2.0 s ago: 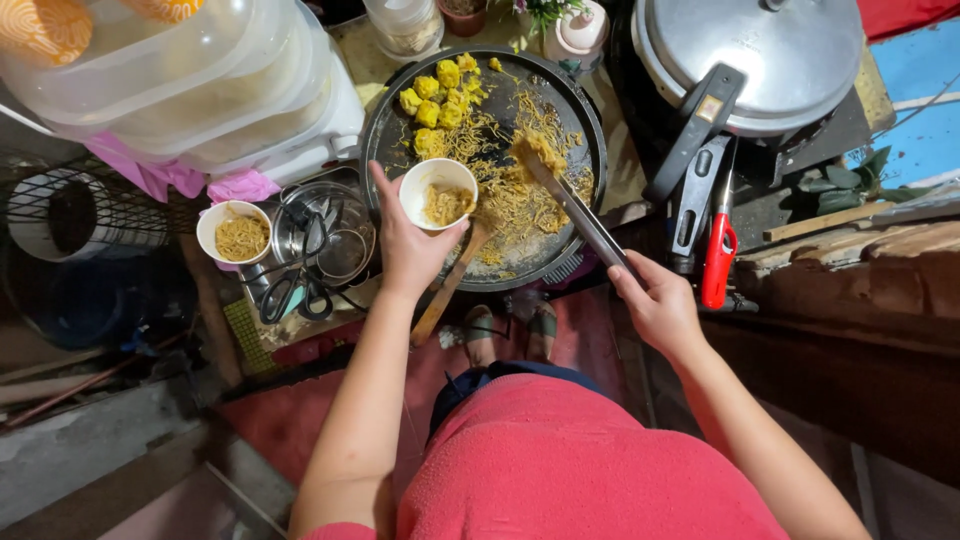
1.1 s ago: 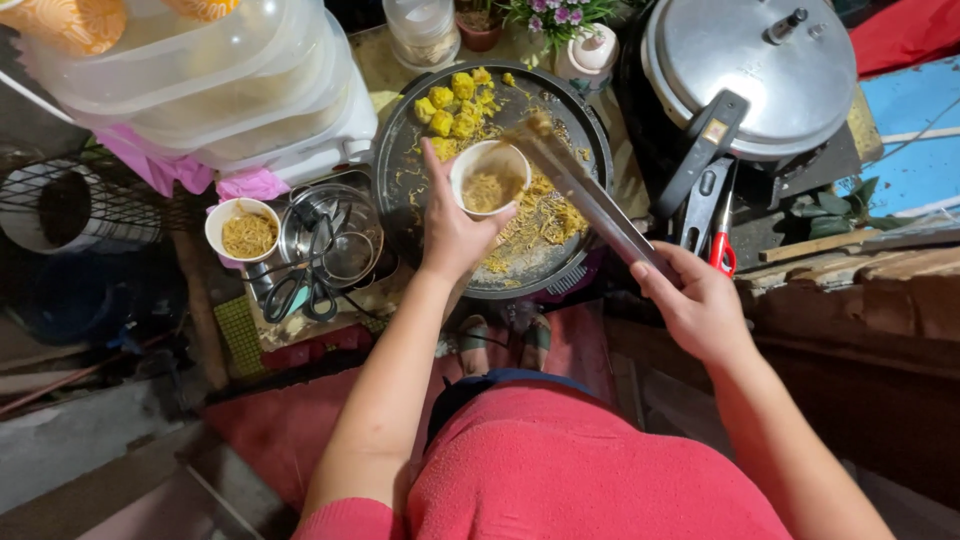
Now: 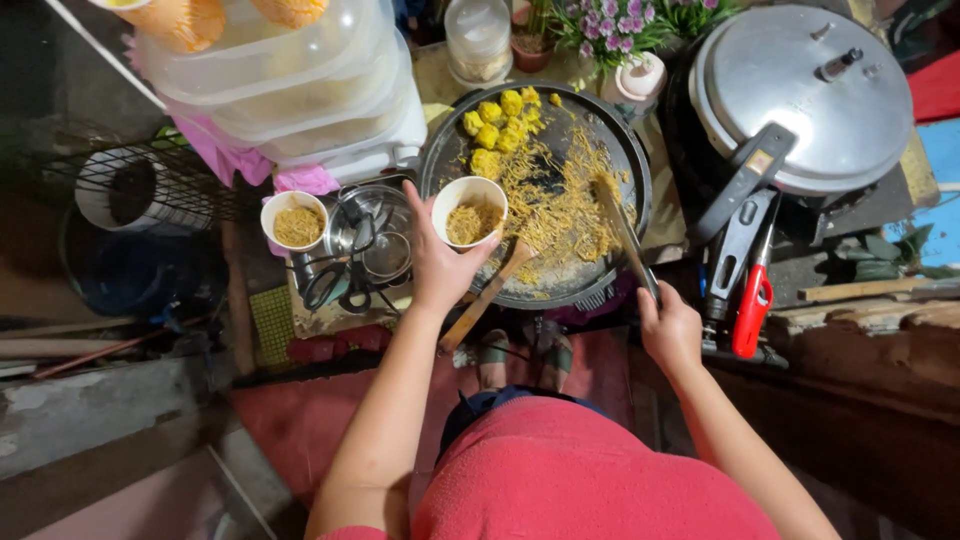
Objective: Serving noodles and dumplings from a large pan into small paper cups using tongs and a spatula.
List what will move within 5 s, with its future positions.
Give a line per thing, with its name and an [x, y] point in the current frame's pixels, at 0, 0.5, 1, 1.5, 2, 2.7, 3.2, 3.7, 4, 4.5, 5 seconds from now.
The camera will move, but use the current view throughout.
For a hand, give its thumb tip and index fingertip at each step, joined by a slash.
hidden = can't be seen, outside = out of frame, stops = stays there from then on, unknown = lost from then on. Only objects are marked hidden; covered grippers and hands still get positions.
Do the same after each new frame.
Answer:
small paper cup of noodles: [470, 213] [540, 204] [544, 200] [385, 223] [380, 210] stops
metal tongs: [626, 237] [623, 234] [637, 232] [619, 257] [627, 271] [614, 262] [549, 209] [521, 197] [538, 187] [499, 199] [425, 223]
wooden spatula: [486, 295] [486, 295] [486, 295] [486, 295] [486, 295] [486, 295] [503, 280] [482, 290] [482, 289] [505, 268] [487, 308]
left hand: [494, 244]/[402, 186] [554, 244]/[485, 160] [562, 235]/[487, 162] [423, 243]/[317, 210] [413, 227]/[335, 198] [400, 210]/[341, 202] [490, 319]/[474, 293] [462, 342]/[451, 324] [470, 332]/[456, 315] [496, 313]/[481, 288] [459, 328]/[441, 310]
right hand: [642, 294]/[650, 288] [655, 315]/[658, 296] [670, 319]/[674, 302] [643, 315]/[640, 311] [646, 325]/[646, 322] [636, 313]/[639, 310] [576, 254]/[591, 242] [553, 238]/[567, 219] [576, 228]/[574, 229] [555, 244]/[551, 243] [460, 252]/[476, 238]

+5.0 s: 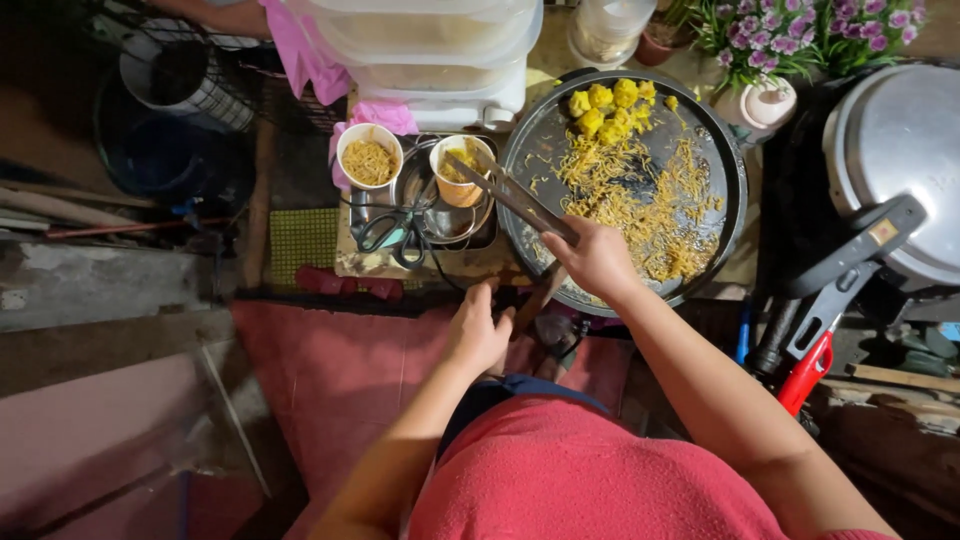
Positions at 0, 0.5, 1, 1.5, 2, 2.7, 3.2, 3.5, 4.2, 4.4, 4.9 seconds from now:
small paper cup of noodles: [462, 168] [462, 168] [462, 165] [462, 169] [500, 169] [579, 189] [454, 158] [466, 156] stops
metal tongs: [511, 195] [647, 187] [639, 186] [671, 181] [708, 217] [727, 249] [717, 256] [699, 200] [648, 146] [655, 137] [680, 191]
wooden spatula: [540, 295] [556, 283] stops
left hand: [511, 310]/[494, 286] [468, 221]/[449, 218] [454, 172]/[444, 184] [454, 191]/[448, 200] [490, 191]/[476, 197] [554, 209]/[545, 213] [457, 171]/[447, 187] [475, 170]/[440, 183] [354, 183]/[325, 190] [349, 176]/[325, 187] [356, 173]/[349, 182]
right hand: [542, 236]/[557, 224] [664, 238]/[682, 235] [646, 238]/[667, 228] [673, 233]/[686, 230] [727, 293]/[724, 279] [748, 340]/[744, 315] [724, 311]/[707, 305] [689, 254]/[701, 253] [655, 193]/[672, 186] [661, 189]/[674, 184] [699, 243]/[690, 244]

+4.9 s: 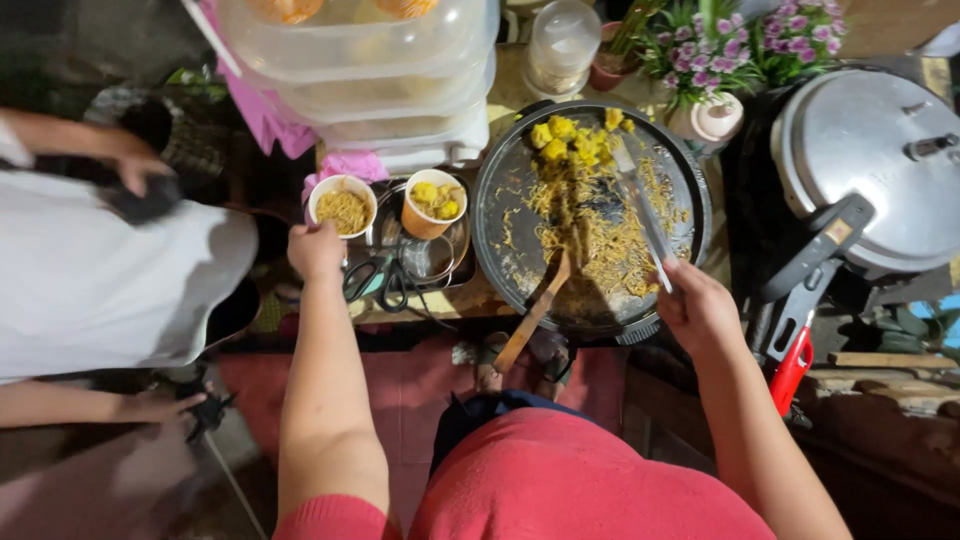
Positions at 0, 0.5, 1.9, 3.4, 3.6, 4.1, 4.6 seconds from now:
small paper cup of noodles: [342, 207] [328, 210] [468, 287] [562, 236] [491, 221] [335, 206] [340, 207]
metal tongs: [643, 213] [643, 253] [609, 212] [700, 252] [710, 248] [664, 279] [625, 199]
left hand: [328, 224]/[322, 232] [318, 227]/[312, 233] [447, 294]/[437, 302] [537, 242]/[525, 252] [464, 234]/[454, 239] [321, 215]/[314, 228] [326, 213]/[313, 230]
right hand: [668, 262]/[659, 262] [673, 312]/[667, 296] [628, 260]/[645, 245] [736, 329]/[736, 308] [741, 321]/[726, 319] [695, 336]/[684, 339] [640, 249]/[663, 239]

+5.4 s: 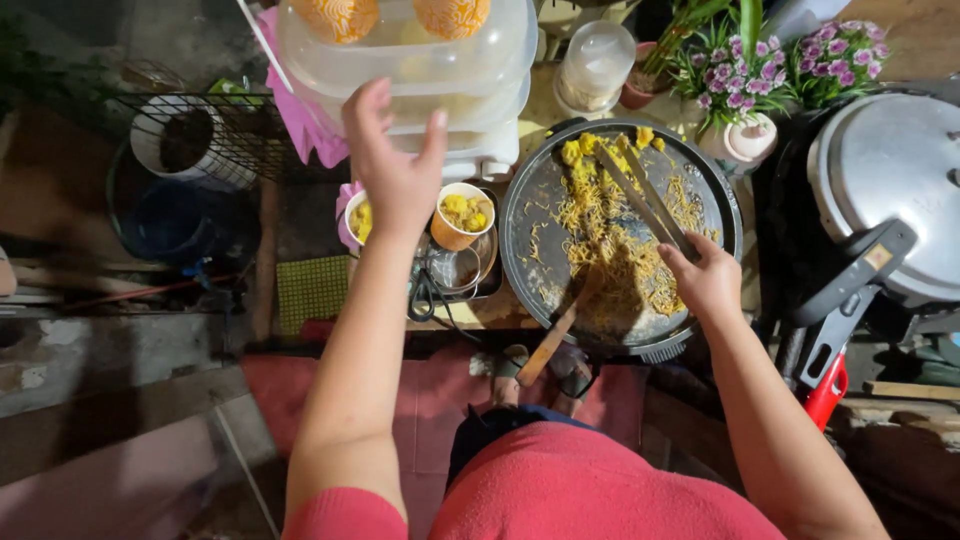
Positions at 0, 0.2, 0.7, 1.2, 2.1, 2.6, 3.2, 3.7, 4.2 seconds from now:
metal tongs: [648, 201] [648, 214] [651, 234] [656, 240] [657, 248] [692, 278] [665, 256] [704, 341] [696, 357]
wooden spatula: [557, 332] [557, 332] [557, 332] [557, 332] [557, 332] [557, 332] [561, 290] [550, 241] [573, 191]
large orange patterned paper cup: [451, 17] [451, 17] outside [496, 56] [436, 9] [491, 24] stops
left hand: [435, 111]/[387, 79] [497, 39]/outside [498, 8]/outside [518, 99]/[435, 44] [468, 3]/outside [571, 300]/[542, 271] [522, 324]/[513, 319] [517, 263]/[511, 259] [533, 196]/[526, 196]
right hand: [662, 245]/[688, 234] [663, 258]/[687, 247] [668, 280]/[690, 268] [676, 288]/[696, 278] [680, 300]/[688, 294] [702, 325]/[692, 329] [677, 306]/[688, 293] [730, 397]/[729, 378] [713, 421]/[713, 402]

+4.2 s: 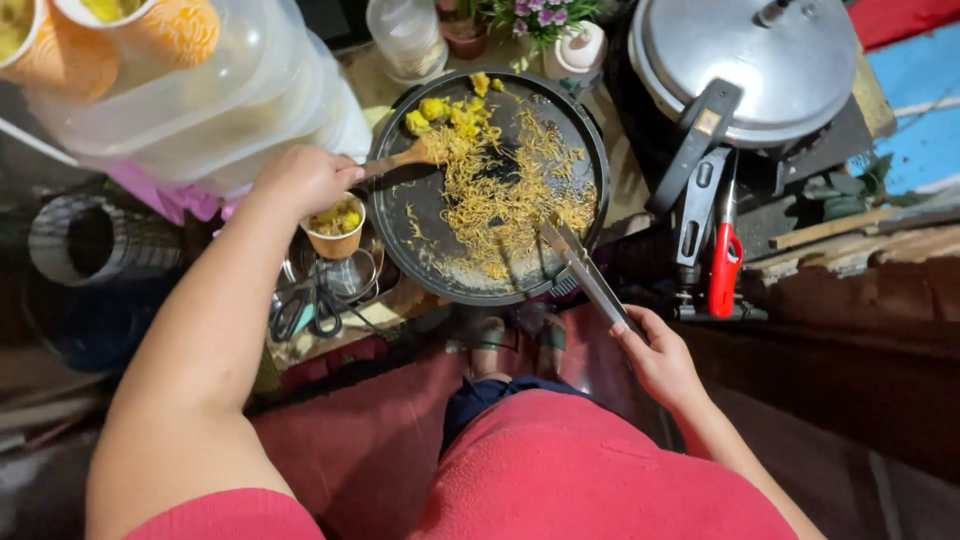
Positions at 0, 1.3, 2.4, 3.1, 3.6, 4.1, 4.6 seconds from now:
metal tongs: [586, 274] [583, 289] [590, 268] [576, 265] [556, 246] [561, 236] [559, 218]
wooden spatula: [399, 159] [532, 157] [402, 179] [420, 192] [475, 225] [440, 244] [411, 255]
left hand: [359, 178]/[362, 180] [481, 162]/[476, 159] [357, 198]/[346, 203] [374, 224]/[367, 231] [441, 258]/[434, 264] [403, 281]/[400, 287] [369, 281]/[365, 286]
right hand: [615, 329]/[617, 311] [601, 340]/[601, 324] [619, 324]/[616, 307] [608, 317]/[606, 300] [574, 285]/[581, 250] [586, 283]/[595, 249] [585, 270]/[605, 247]

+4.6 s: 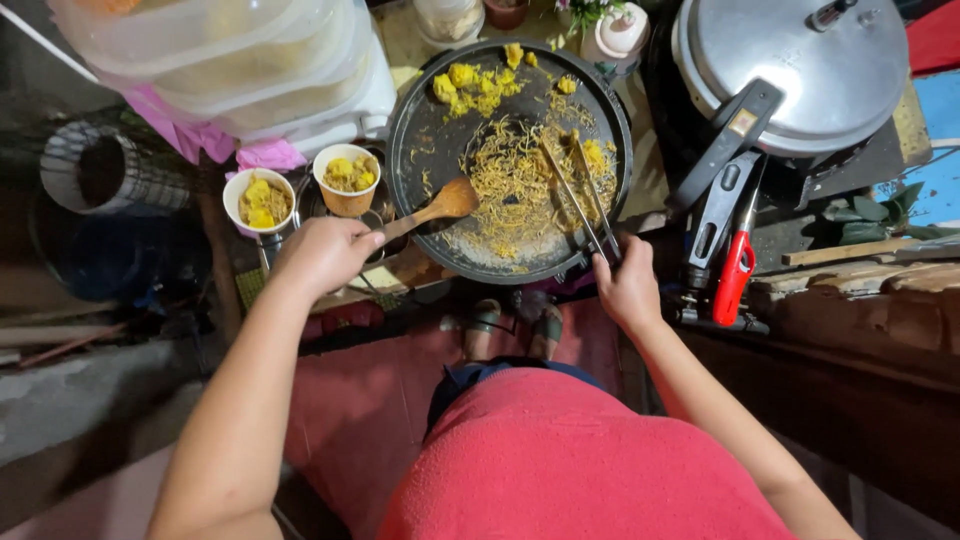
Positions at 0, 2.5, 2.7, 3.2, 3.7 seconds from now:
wooden spatula: [426, 213] [461, 212] stops
white tissue: hidden hidden [712, 486] [819, 334] [739, 369]
left hand: [380, 236]/[375, 241] [405, 222]/[391, 199] [422, 206]/[409, 178] [808, 396]/[830, 290] [725, 374]/[749, 352]

